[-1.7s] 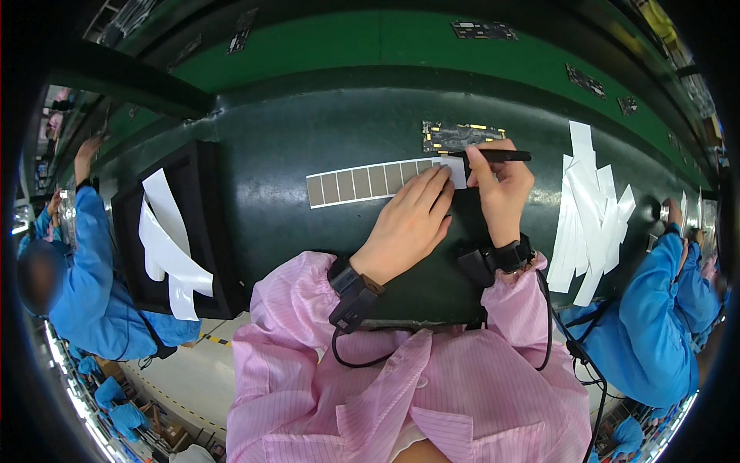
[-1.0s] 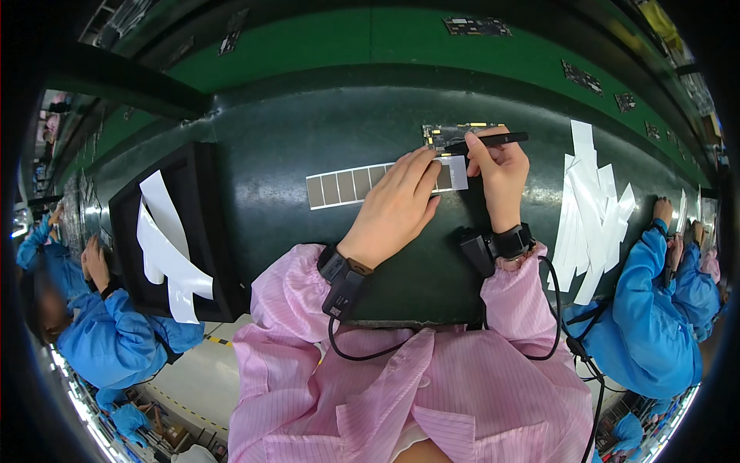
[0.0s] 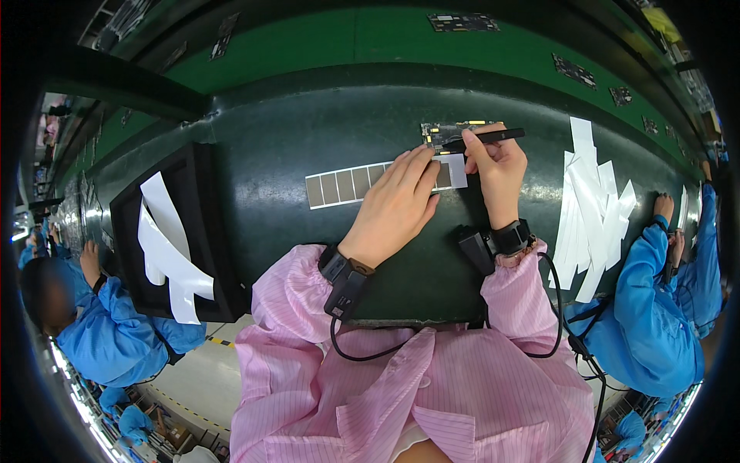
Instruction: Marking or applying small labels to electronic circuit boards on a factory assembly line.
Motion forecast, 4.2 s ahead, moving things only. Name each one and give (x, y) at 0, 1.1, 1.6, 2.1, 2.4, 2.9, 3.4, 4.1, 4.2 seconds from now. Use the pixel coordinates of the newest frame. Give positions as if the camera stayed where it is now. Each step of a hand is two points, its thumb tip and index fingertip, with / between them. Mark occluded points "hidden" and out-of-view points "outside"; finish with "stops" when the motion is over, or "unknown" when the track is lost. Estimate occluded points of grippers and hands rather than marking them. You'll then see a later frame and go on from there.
black tweezers: (487, 138) (480, 152) (481, 151) (491, 150) (501, 123) (484, 112) (481, 113) (543, 132) (542, 131)
black circuit board: (461, 138) (463, 138) (463, 138) (463, 138) (460, 138) (458, 139) (458, 141) (365, 33) (339, 26)
right hand: (466, 134)/(468, 135) (460, 153)/(464, 151) (461, 151)/(464, 150) (467, 149)/(470, 149) (479, 121)/(482, 122) (459, 112)/(463, 117) (456, 115)/(461, 118) (525, 122)/(523, 123) (524, 122)/(521, 122)

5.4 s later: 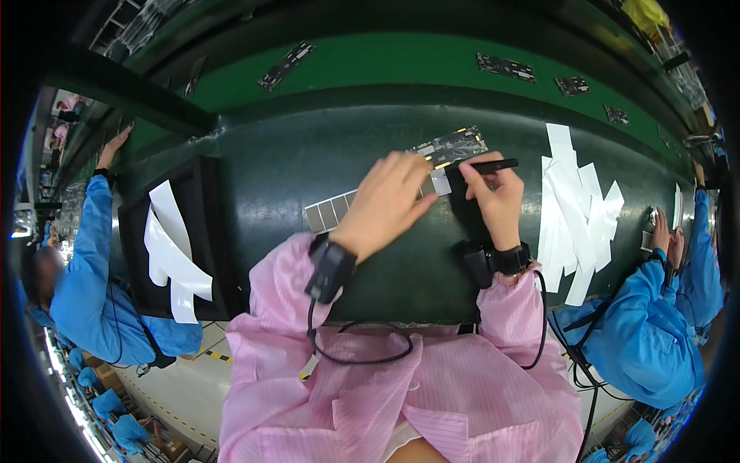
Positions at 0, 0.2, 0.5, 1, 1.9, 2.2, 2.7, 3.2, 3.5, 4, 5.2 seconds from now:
black tweezers: (486, 167) (474, 168) (458, 170) (463, 171) (462, 172) (465, 169) (462, 170) (464, 170) (463, 170) (464, 165) (462, 137)
left hand: (432, 199)/(431, 163) (429, 238)/(430, 199) (423, 234)/(424, 195) unknown
right hand: (463, 166)/(467, 163) (453, 171)/(458, 169) (439, 173)/(444, 169) (442, 171)/(445, 169) (442, 171)/(445, 170) (445, 169)/(449, 167) (442, 169)/(446, 169) (444, 171)/(447, 169) (443, 171)/(446, 170) (443, 165)/(446, 164) (440, 139)/(444, 141)

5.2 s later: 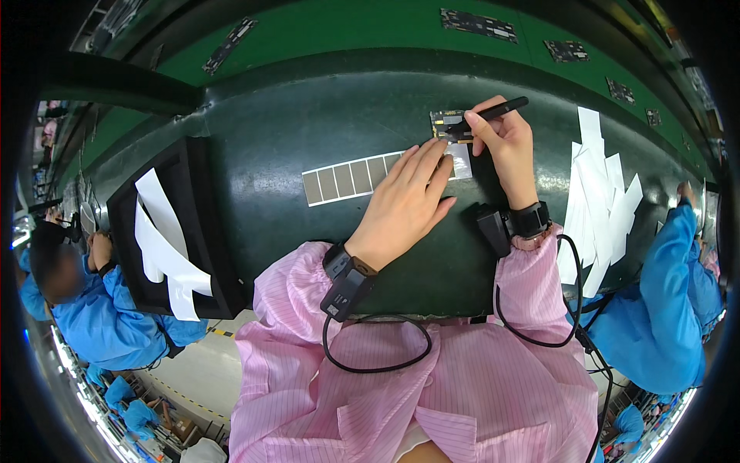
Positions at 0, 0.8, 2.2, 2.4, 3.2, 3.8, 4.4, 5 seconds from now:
black tweezers: (491, 113) (492, 113) (488, 147) (489, 146) (509, 124) (485, 98) (479, 98) (546, 122)
black circuit board: (471, 126) (471, 126) (471, 126) (470, 125) (470, 125) (466, 127) (464, 126) (496, 126)
right hand: (467, 114)/(471, 117) (469, 113)/(472, 116) (467, 149)/(473, 144) (467, 148)/(471, 145) (491, 122)/(492, 121) (463, 98)/(465, 103) (456, 101)/(461, 103) (533, 114)/(532, 113)

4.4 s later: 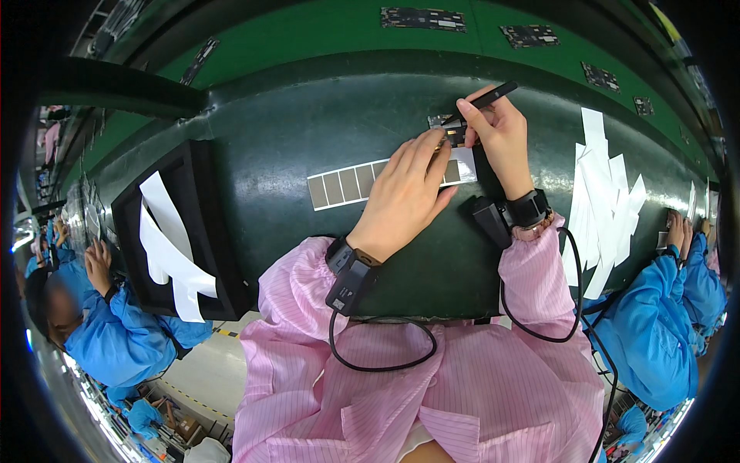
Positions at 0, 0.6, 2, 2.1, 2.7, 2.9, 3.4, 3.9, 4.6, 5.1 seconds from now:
black tweezers: (482, 101) (550, 124) (511, 147) (506, 149) (492, 150) (492, 152) (492, 156) (500, 150) (508, 137) (505, 137)
black circuit board: (467, 130) (499, 129) (259, 23) stops
black circuit board: (423, 20) (423, 20) (490, 136) stops
left hand: (450, 189)/(448, 144) (473, 142)/(475, 111) (460, 180)/(457, 135) (456, 187)/(456, 146) (452, 213)/(458, 181) (451, 212)/(458, 181) (455, 215)/(458, 181) (458, 214)/(459, 178) (460, 206)/(465, 171) (464, 207)/(467, 169)
right hand: (460, 103)/(464, 105) (536, 117)/(536, 115) (490, 149)/(494, 145) (486, 151)/(492, 147) (470, 154)/(477, 149) (472, 155)/(477, 151) (474, 157)/(478, 154) (475, 152)/(479, 151) (486, 133)/(490, 133) (484, 136)/(488, 135)

